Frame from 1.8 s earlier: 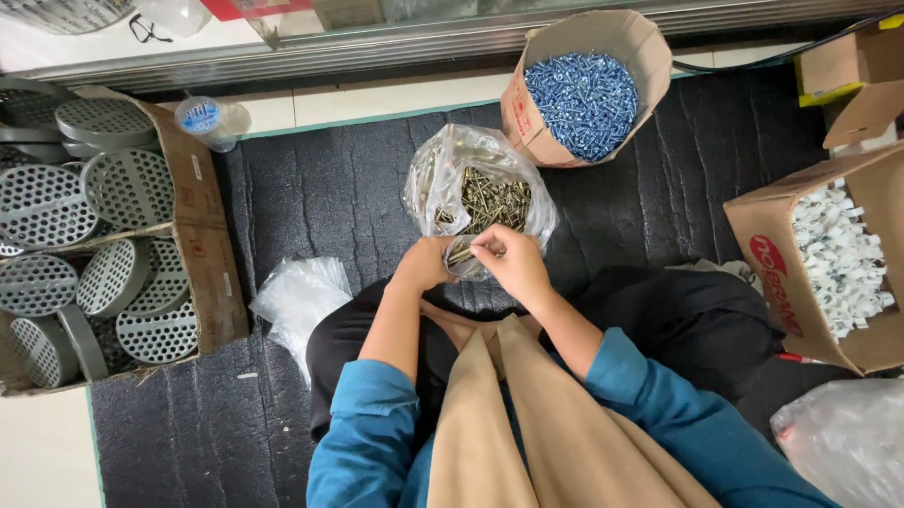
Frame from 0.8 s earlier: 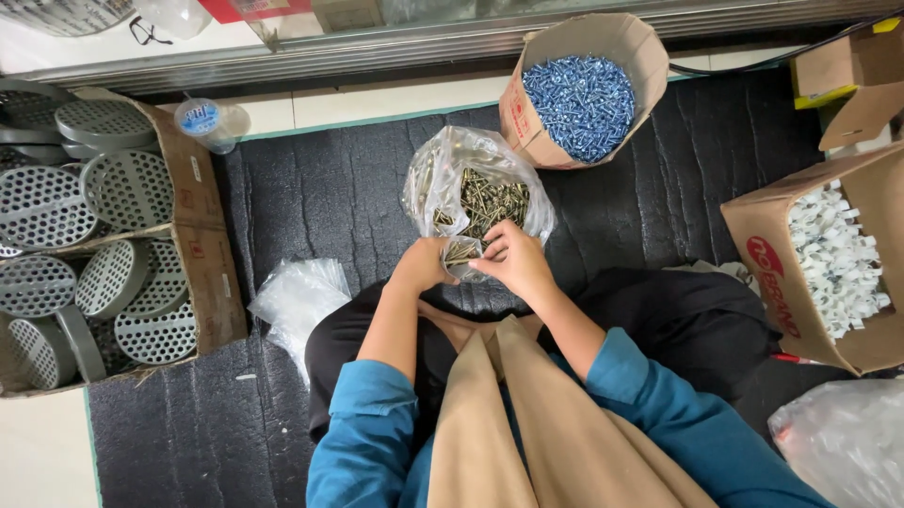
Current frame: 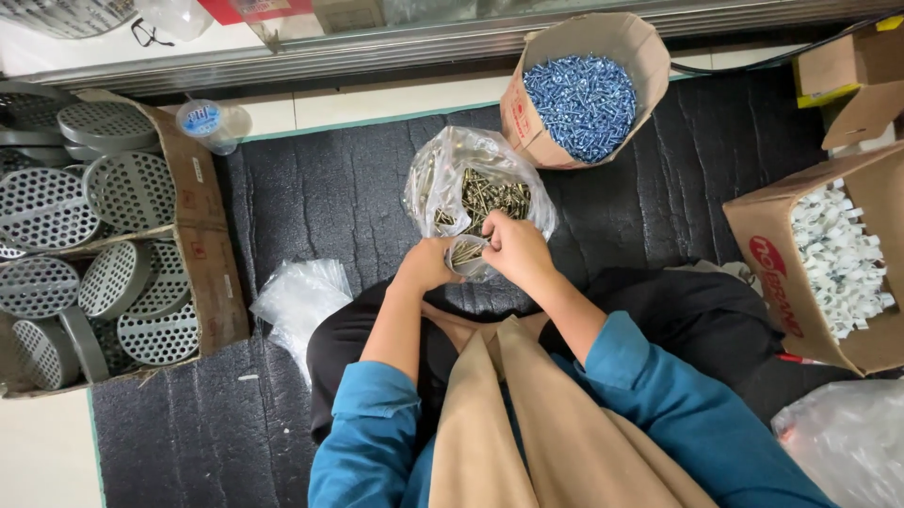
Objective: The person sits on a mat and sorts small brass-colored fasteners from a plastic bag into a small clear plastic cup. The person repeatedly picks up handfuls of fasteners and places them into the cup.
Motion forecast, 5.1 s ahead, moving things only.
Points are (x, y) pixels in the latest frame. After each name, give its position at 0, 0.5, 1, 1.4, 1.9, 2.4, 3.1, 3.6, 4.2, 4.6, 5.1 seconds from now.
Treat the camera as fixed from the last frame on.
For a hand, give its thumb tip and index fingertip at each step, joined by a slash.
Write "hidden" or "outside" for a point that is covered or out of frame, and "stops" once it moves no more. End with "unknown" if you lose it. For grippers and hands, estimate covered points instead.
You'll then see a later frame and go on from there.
right hand: (487, 252)/(487, 235) (481, 242)/(483, 221) (503, 211)/(501, 201) (502, 224)/(498, 213) (506, 239)/(507, 229) (511, 215)/(512, 207) (455, 255)/(462, 251) (475, 261)/(481, 231) (493, 220)/(488, 210) (470, 235)/(468, 228) (487, 221)/(490, 216)

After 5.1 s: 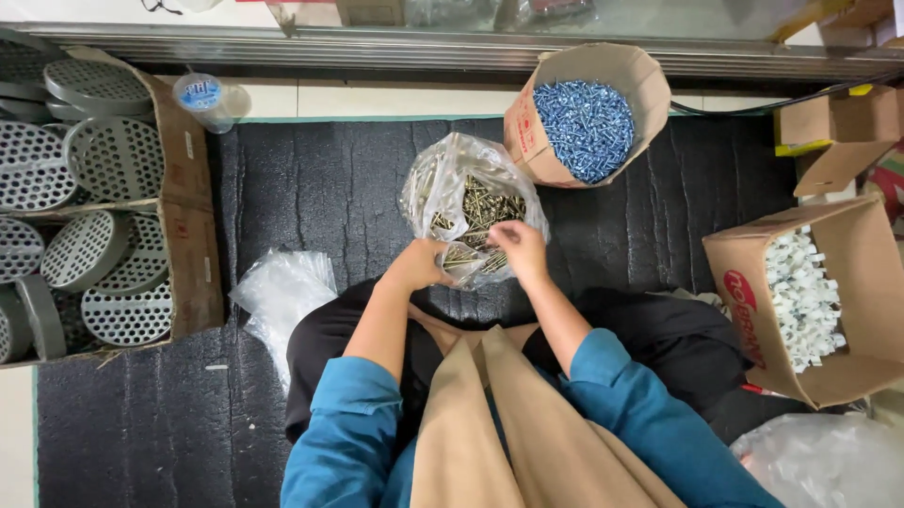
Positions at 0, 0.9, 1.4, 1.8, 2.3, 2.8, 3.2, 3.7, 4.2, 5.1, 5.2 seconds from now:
right hand: (488, 231)/(491, 227) (455, 266)/(458, 262) (473, 263)/(482, 244) (479, 255)/(479, 246) (494, 253)/(482, 241) (489, 248)/(491, 247) (498, 246)/(500, 232) (483, 243)/(479, 234) (458, 263)/(458, 258) (502, 236)/(496, 218) (496, 242)/(489, 221)

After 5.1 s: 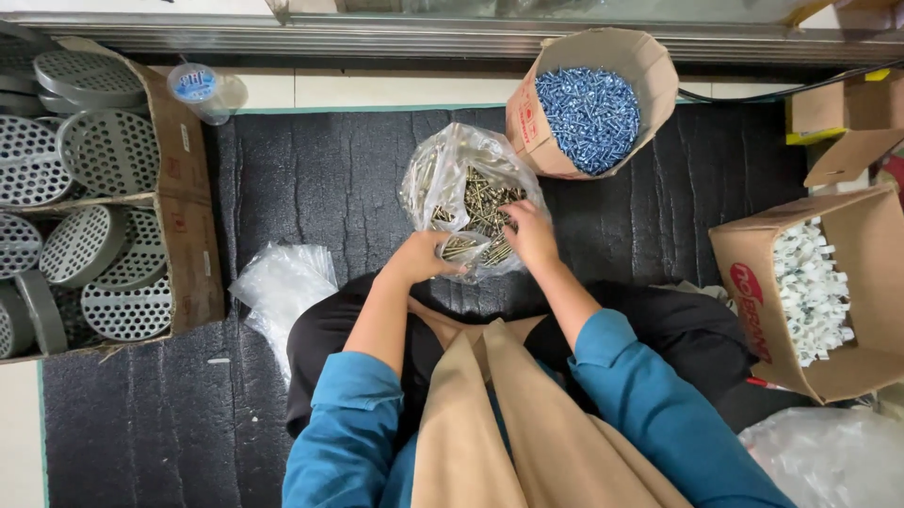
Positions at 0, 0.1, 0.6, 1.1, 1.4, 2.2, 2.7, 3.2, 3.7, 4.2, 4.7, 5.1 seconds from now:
right hand: (505, 228)/(498, 210) (499, 235)/(492, 213) (502, 217)/(498, 213) (507, 232)/(502, 215) (479, 236)/(469, 224) (482, 260)/(475, 248) (474, 266)/(473, 265) (504, 246)/(493, 233) (498, 253)/(497, 246) (497, 229)/(498, 223) (472, 252)/(469, 248) (454, 259)/(455, 255)

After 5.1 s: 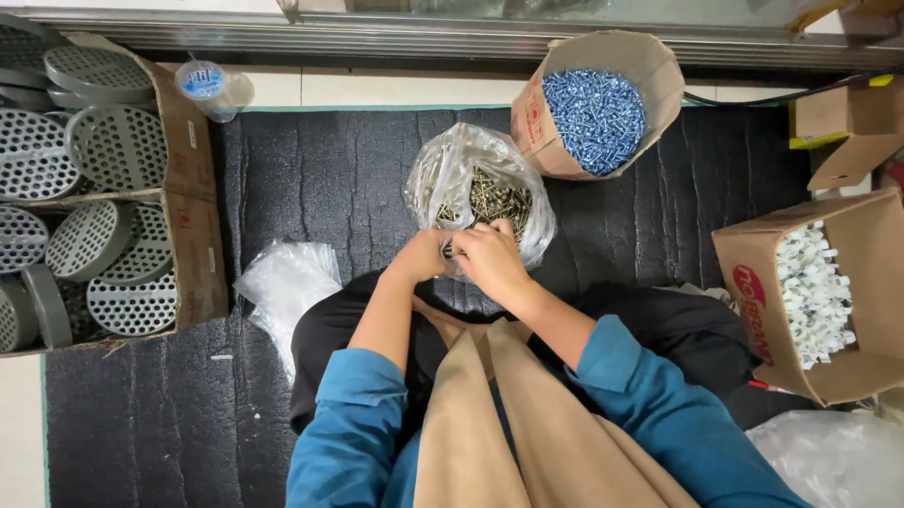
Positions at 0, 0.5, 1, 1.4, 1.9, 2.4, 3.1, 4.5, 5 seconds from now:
left hand: (464, 273)/(466, 251) (466, 273)/(469, 246) (479, 272)/(477, 235) (477, 272)/(476, 238) (478, 273)/(476, 239) (478, 272)/(476, 237) (471, 271)/(470, 244) (469, 272)/(471, 233) (469, 272)/(469, 237)
right hand: (459, 258)/(460, 254) (483, 246)/(491, 224) (509, 231)/(509, 223) (504, 249)/(498, 233) (498, 237)/(501, 233) (540, 221)/(543, 217) (462, 237)/(468, 236) (514, 230)/(510, 218) (491, 238)/(489, 224)

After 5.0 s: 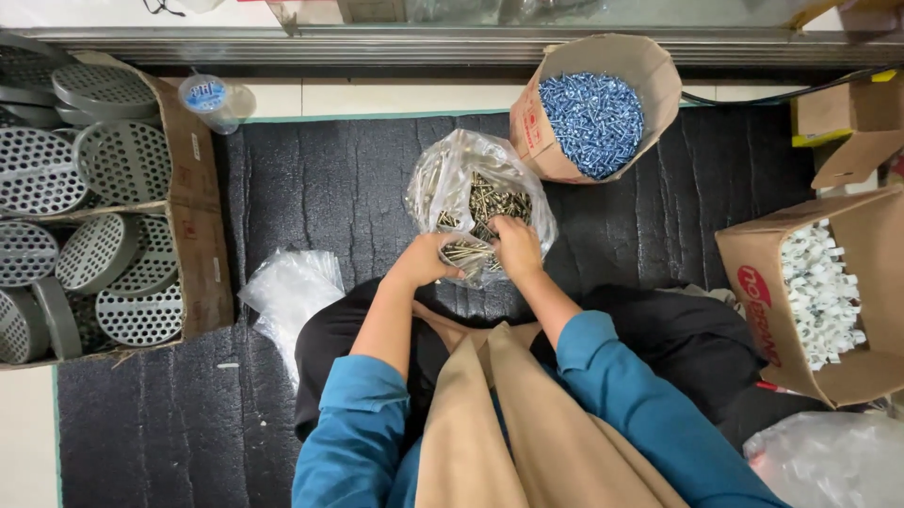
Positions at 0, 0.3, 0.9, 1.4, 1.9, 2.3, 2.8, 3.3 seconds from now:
right hand: (493, 243)/(491, 229) (495, 246)/(494, 234) (498, 228)/(495, 217) (467, 256)/(464, 253) (480, 264)/(477, 247) (484, 269)/(486, 268) (485, 257)/(480, 220) (484, 242)/(481, 226)

